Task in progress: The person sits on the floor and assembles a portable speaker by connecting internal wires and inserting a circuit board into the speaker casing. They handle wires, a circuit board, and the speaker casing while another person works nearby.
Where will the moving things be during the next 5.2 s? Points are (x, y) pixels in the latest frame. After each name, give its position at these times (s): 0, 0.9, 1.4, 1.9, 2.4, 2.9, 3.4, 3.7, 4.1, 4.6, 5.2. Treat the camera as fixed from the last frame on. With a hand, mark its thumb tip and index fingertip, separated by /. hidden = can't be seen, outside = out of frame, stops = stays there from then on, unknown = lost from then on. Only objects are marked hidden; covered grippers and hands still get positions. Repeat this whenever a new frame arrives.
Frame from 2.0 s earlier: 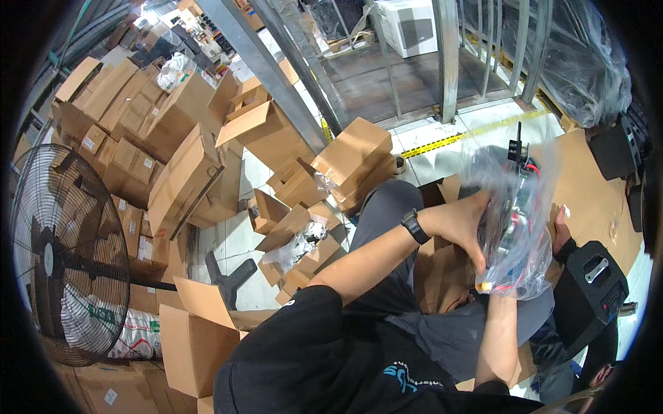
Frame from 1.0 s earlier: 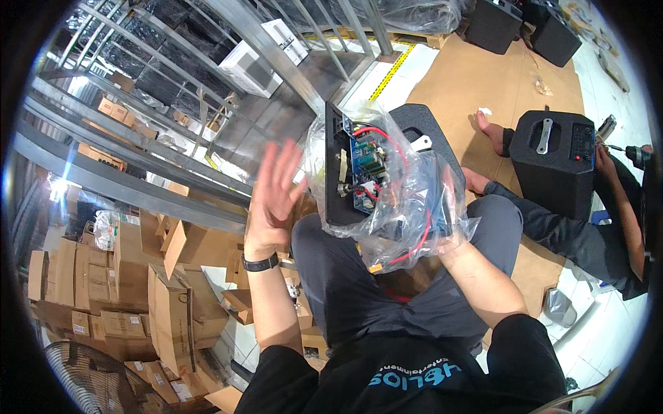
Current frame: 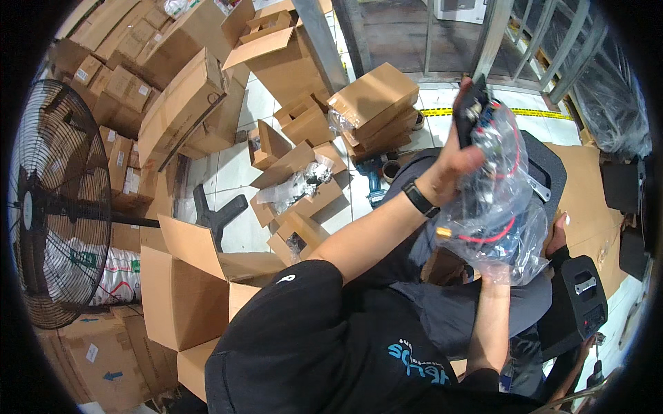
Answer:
blue circuit board on black panel: (485, 176) (207, 117) (257, 116) (496, 194) (547, 272) (563, 275) (554, 260) (553, 262) (546, 271) (545, 289) (548, 292)
clear plastic bag: (495, 207) (422, 168) (342, 187) hidden hidden hidden hidden hidden hidden hidden hidden
black speaker casing with silver handle: (534, 181) (534, 181) (534, 181) (534, 181) (534, 181) (522, 188) (525, 166) (524, 166) (522, 157) (526, 163) (529, 168)
red and black speaker wires: hidden hidden hidden (537, 240) (537, 240) (526, 230) (517, 224) (513, 221) (518, 204) (519, 206) (510, 209)
left hand: (473, 156)/(482, 105) (140, 143)/(175, 92) (183, 119)/(233, 73) (458, 135)/(506, 130) (538, 177)/(545, 179) (517, 178)/(529, 174) (524, 148)/(533, 144) (527, 140)/(535, 137) (532, 123)/(538, 120) (538, 146)/(537, 135) (538, 159)/(544, 154)
right hand: (512, 223)/(496, 210) (515, 156)/(511, 143) (362, 214)/(370, 166) (449, 270)/(533, 229) (543, 335)/(546, 295) (556, 330)/(562, 303) (554, 317)/(558, 286) (555, 319)/(557, 286) (553, 330)/(552, 294) (552, 344)/(552, 309) (549, 350)/(552, 313)

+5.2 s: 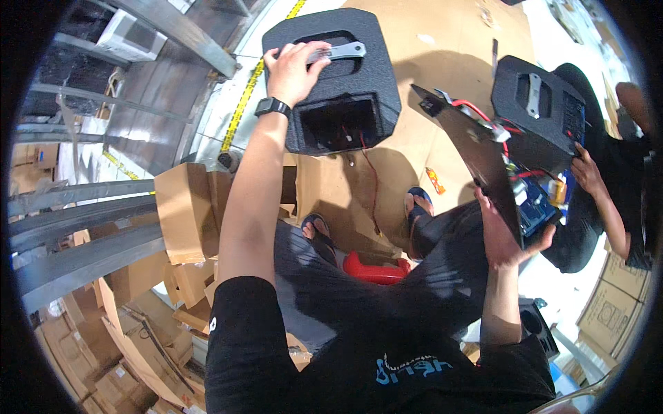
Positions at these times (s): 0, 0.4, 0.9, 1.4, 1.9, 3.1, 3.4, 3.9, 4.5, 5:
blue circuit board on black panel: (495, 166) (494, 179) (490, 182) (461, 199) (336, 271) (219, 290) (221, 287) (227, 262) (315, 261) (313, 252)
black speaker casing with silver handle: (331, 83) (334, 98) (333, 105) (334, 103) (335, 117) stops
red and black speaker wires: (363, 147) (364, 166) (373, 177) (379, 179) (379, 179) (357, 150) (353, 147) (355, 140) (348, 146) (355, 152)
left hand: (328, 62)/(327, 50) (331, 87)/(319, 73) (327, 95)/(316, 82) (325, 94)/(311, 77) (265, 301)/(288, 205) (167, 286)/(190, 208) (165, 284)/(186, 207) (168, 286)/(187, 205) (246, 254)/(317, 199) (251, 259)/(305, 200)
right hand: (555, 228)/(521, 175) (550, 237)/(523, 188) (548, 239)/(523, 191) (516, 246)/(500, 201) (386, 308)/(424, 225) (347, 165)/(352, 156) (342, 155)/(349, 149) (352, 144)/(355, 147) (346, 149)/(346, 146) (356, 173)/(357, 170)

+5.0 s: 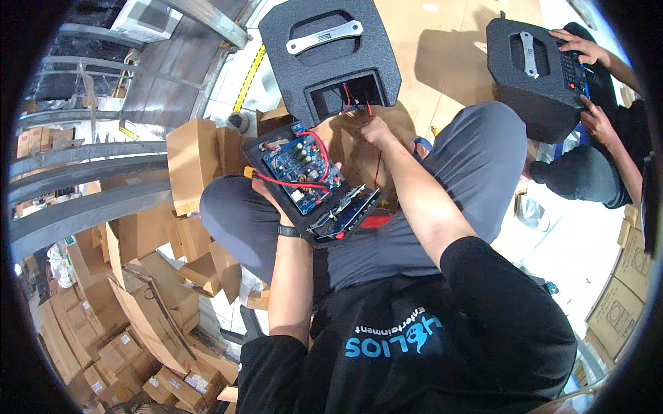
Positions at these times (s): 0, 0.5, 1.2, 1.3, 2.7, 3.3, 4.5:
blue circuit board on black panel: (309, 182) (313, 210) (313, 199) (313, 198) (299, 185) (267, 142) (237, 153)
red and black speaker wires: (360, 109) (358, 104) (356, 109) (355, 108) (355, 110) (343, 103) (340, 101)
left hand: (246, 182)/(303, 134) (256, 215)/(306, 162) (254, 193)/(301, 152) (254, 193)/(302, 152) (234, 181)/(293, 125) (229, 110)/(270, 79) (186, 132)/(245, 77)
right hand: (362, 128)/(363, 127) (351, 110)/(364, 100) (350, 117)/(359, 113) (350, 115)/(359, 112) (356, 116)/(354, 114) (340, 105)/(340, 104) (342, 105)/(338, 102)

